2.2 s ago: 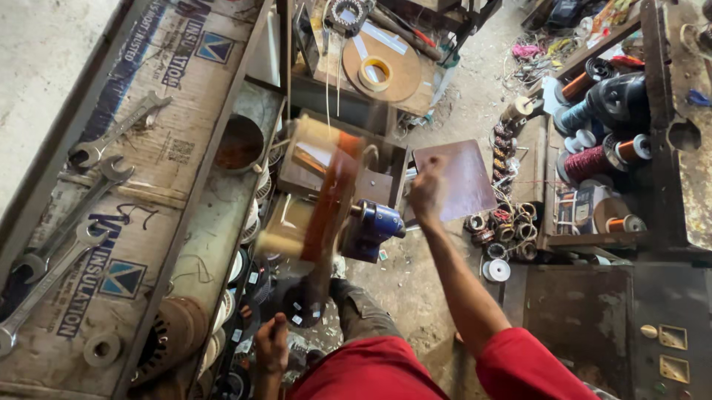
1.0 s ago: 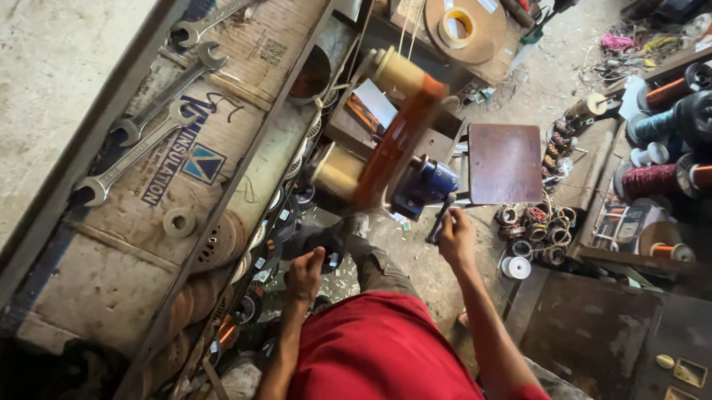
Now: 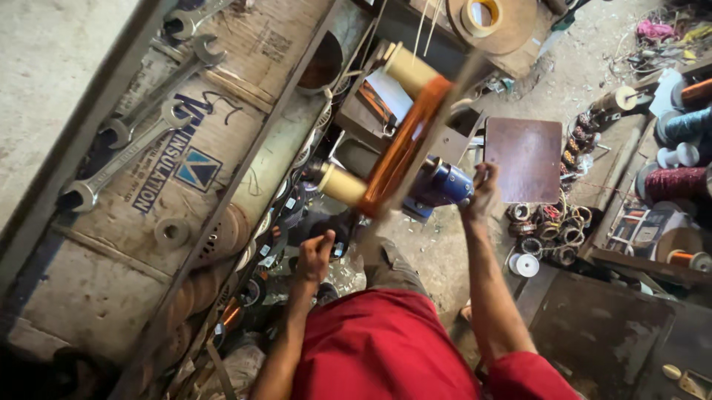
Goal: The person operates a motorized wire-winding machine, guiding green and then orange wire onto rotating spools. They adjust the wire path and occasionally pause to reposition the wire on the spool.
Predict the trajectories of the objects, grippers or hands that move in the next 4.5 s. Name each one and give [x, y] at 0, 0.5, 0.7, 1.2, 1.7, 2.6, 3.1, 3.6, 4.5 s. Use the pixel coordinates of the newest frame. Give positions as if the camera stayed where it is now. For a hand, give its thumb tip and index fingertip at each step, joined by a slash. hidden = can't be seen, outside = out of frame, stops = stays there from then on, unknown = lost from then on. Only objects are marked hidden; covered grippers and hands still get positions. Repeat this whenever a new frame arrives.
wooden winding arm with two cream spools: [417, 156] [416, 156] [418, 147] [424, 133] [428, 124] stops
black crank handle: [472, 194] [457, 205] [455, 204] [457, 197] [469, 194] stops
orange copper wire coil: [405, 147] [401, 149] [403, 141] [405, 129] [411, 114] stops
left hand: [332, 231]/[323, 251] [347, 209]/[336, 230] [342, 213]/[334, 234] [344, 199]/[342, 212] [320, 17]/[294, 1] [322, 2]/outside [325, 10]/outside [324, 24]/[302, 1] [327, 25]/[304, 10]
right hand: [479, 168]/[480, 168] [460, 203]/[460, 197] [451, 204]/[449, 214] [456, 199]/[451, 209] [510, 92]/[500, 98] [350, 7]/outside outside outside outside

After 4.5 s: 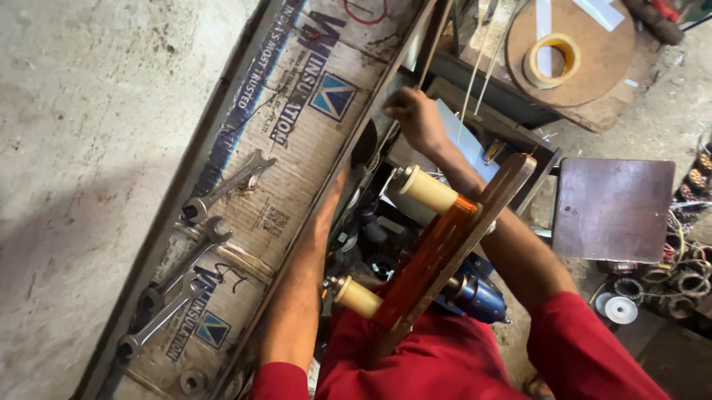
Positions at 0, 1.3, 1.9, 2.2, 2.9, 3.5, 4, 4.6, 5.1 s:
short piece of copper tie wire: hidden [532, 380] [490, 357] [462, 338] [439, 301] [437, 278] [427, 280] [433, 287] [435, 281]
left hand: [351, 148]/[328, 137] [527, 374]/[530, 359] [438, 284]/[440, 259] [433, 282]/[446, 259] [431, 276]/[439, 268] [434, 279]/[435, 260] [418, 265]/[418, 253] [415, 277]/[415, 250] [423, 276]/[404, 221]
right hand: [390, 113]/[390, 109] [524, 392]/[541, 387] [495, 368]/[500, 360] [472, 351]/[475, 346] [446, 315]/[458, 321] [450, 282]/[452, 275] [448, 306]/[455, 296] [446, 305]/[452, 294] [430, 310]/[436, 293]

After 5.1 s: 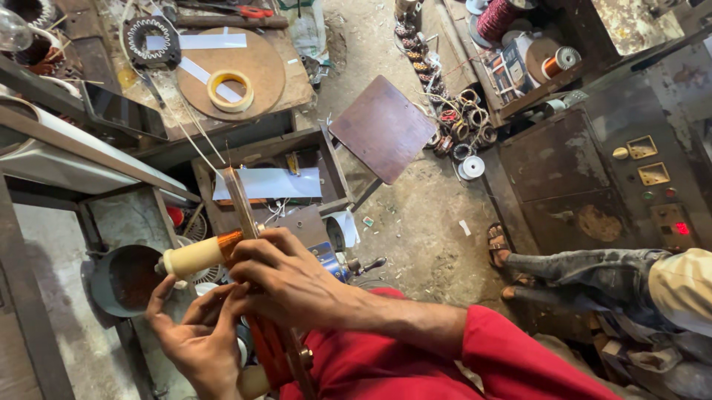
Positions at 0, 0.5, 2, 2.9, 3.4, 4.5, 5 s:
wooden winding arm with two cream spools: [269, 294] [269, 294] [258, 286] [244, 286] [277, 222] [282, 274] [298, 232]
black crank handle: [369, 266] [369, 266] [369, 266] [369, 266] [352, 253] [352, 265] [339, 216]
orange copper wire coil: [258, 317] [258, 317] [249, 308] [236, 311] [246, 296] [272, 267] [270, 263]
left hand: [239, 292]/[170, 277] [239, 296]/[192, 316] [272, 365]/[275, 343] [303, 370]/[291, 350] outside outside outside
right hand: [246, 310]/[234, 296] [246, 291]/[233, 279] [196, 252]/[198, 243] [234, 224]/[219, 215] [349, 282]/[351, 249] [318, 228]/[338, 229] [308, 198]/[328, 201]

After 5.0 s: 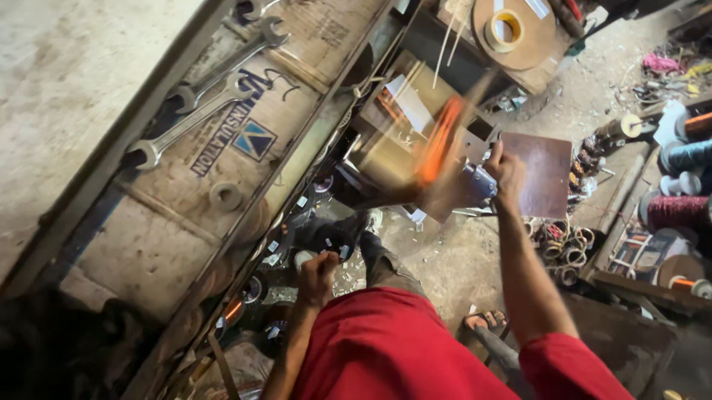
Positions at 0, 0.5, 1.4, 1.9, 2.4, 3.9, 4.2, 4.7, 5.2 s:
wooden winding arm with two cream spools: [447, 156] [436, 153] [441, 162] [423, 166] [449, 168] [445, 160] [436, 163] [434, 159] [428, 173]
black crank handle: [487, 178] [473, 225] [469, 223] [501, 214] [520, 241] [480, 231] [526, 204] [475, 228] [490, 209]
orange copper wire coil: [439, 141] [445, 133] [441, 138] [413, 150] [403, 149] [418, 139] [408, 150] [410, 146] [410, 154]
left hand: [334, 254]/[329, 271] [331, 254]/[329, 269] [331, 249]/[326, 268] [321, 247]/[319, 263] [325, 238]/[320, 254] [316, 243]/[312, 261] [315, 243]/[311, 261] [322, 243]/[315, 262] [322, 243]/[315, 263]
right hand: [494, 143]/[489, 163] [497, 213]/[500, 213] [486, 220]/[480, 221] [522, 164]/[519, 162] [538, 232]/[527, 231] [484, 230]/[475, 230] [571, 170]/[556, 172] [483, 227]/[476, 226] [517, 162]/[510, 169]

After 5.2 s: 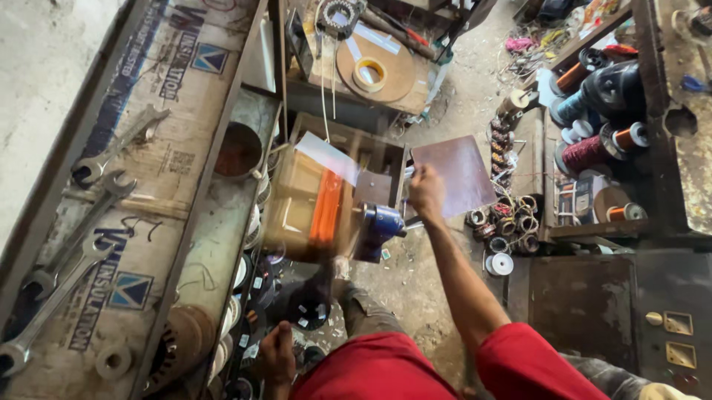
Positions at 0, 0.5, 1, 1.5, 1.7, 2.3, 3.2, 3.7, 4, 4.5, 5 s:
wooden winding arm with two cream spools: [350, 211] [340, 204] [330, 200] [339, 211] [332, 213] [336, 213] [329, 209] [359, 198] [364, 201] [370, 201] [356, 212]
black crank handle: [409, 222] [408, 232] [396, 226] [415, 216] [404, 226] [417, 219] [415, 213] [415, 254] [433, 220] [422, 209] [411, 234]
orange copper wire coil: [328, 202] [319, 201] [318, 195] [322, 211] [322, 206] [323, 205] [320, 206] [342, 196] [340, 192] [358, 183] [333, 211]
left hand: [284, 323]/[286, 345] [282, 320]/[286, 342] [284, 320]/[286, 332] [286, 324]/[290, 345] [287, 325]/[291, 348] [290, 321]/[294, 345] [295, 320]/[299, 345] [306, 315]/[304, 334] [305, 311]/[307, 332] [305, 307]/[305, 332] [306, 275]/[305, 297]
right hand: [417, 168]/[417, 174] [438, 205]/[438, 203] [403, 219]/[404, 219] [454, 171]/[449, 175] [417, 186]/[415, 194] [460, 174]/[451, 178] [453, 168]/[446, 176] [422, 238]/[416, 246] [456, 184]/[445, 199] [421, 171]/[420, 181] [398, 222]/[406, 216]

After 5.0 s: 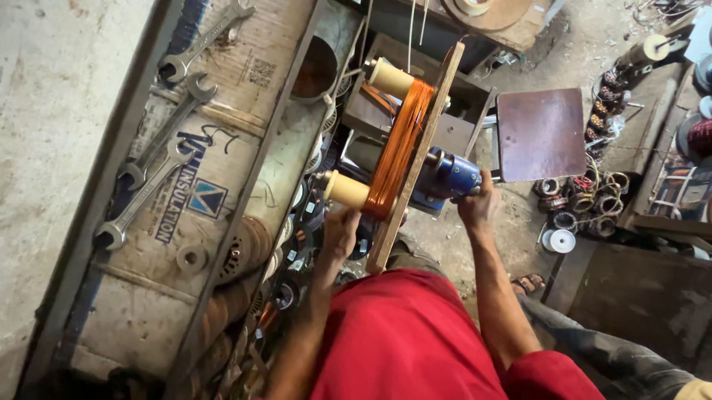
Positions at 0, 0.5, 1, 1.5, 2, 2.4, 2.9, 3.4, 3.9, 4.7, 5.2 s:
wooden winding arm with two cream spools: [416, 156] [428, 131] [447, 139] stops
black crank handle: [469, 194] [484, 197] [500, 200] stops
orange copper wire coil: [399, 149] [400, 139] [424, 140] stops
short piece of copper tie wire: hidden hidden hidden hidden hidden hidden [477, 2] [558, 39] [473, 67] [446, 83] [435, 95]
left hand: [356, 207]/[348, 228] [373, 221]/[362, 217] [343, 90]/[339, 85] [328, 33]/[316, 18] [324, 47]/[313, 36] [328, 49]/[317, 42] [358, 43]/[352, 46] [445, 70]/[442, 49] [435, 86]/[440, 75] [421, 95]/[433, 90] [427, 108]/[435, 103]
right hand: [464, 179]/[475, 175] [462, 93]/[484, 57] [523, 42]/[509, 45] outside/[408, 1] [371, 10]/[362, 1] [373, 9]/[369, 4] outside/[475, 6] [560, 44]/[558, 48] [497, 94]/[507, 88] [465, 96]/[473, 87] [445, 107]/[450, 93]

